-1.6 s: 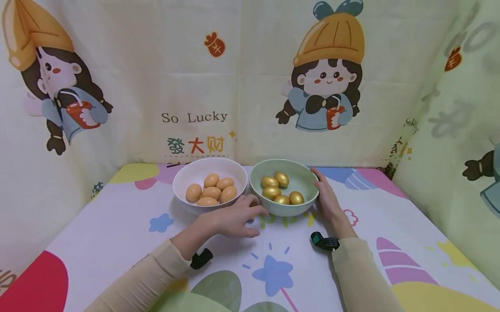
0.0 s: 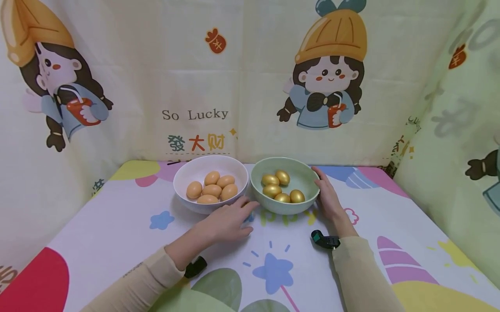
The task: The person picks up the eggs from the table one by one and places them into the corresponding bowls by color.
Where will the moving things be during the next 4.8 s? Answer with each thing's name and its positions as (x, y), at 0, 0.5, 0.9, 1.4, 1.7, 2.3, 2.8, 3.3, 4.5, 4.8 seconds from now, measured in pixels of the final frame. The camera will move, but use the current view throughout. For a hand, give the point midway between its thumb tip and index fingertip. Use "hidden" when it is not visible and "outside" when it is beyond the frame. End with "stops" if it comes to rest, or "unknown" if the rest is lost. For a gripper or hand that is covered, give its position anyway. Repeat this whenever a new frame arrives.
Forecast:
golden egg: hidden (248, 218) (247, 227) (246, 233) (246, 234) (245, 234) (243, 232) (253, 217) (279, 186) (279, 188)
left hand: (255, 218) (251, 223) (250, 231) (252, 239) (251, 241) (250, 241) (249, 237) (257, 223) (282, 190) (281, 191)

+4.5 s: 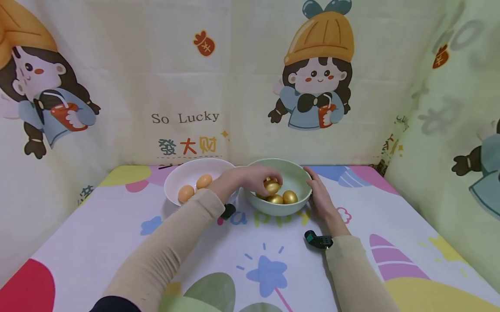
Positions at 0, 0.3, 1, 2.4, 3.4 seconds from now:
golden egg: (271, 187) (271, 189) (268, 188) (263, 183) (259, 184)
left hand: (274, 191) (274, 192) (268, 193) (267, 187) (255, 194)

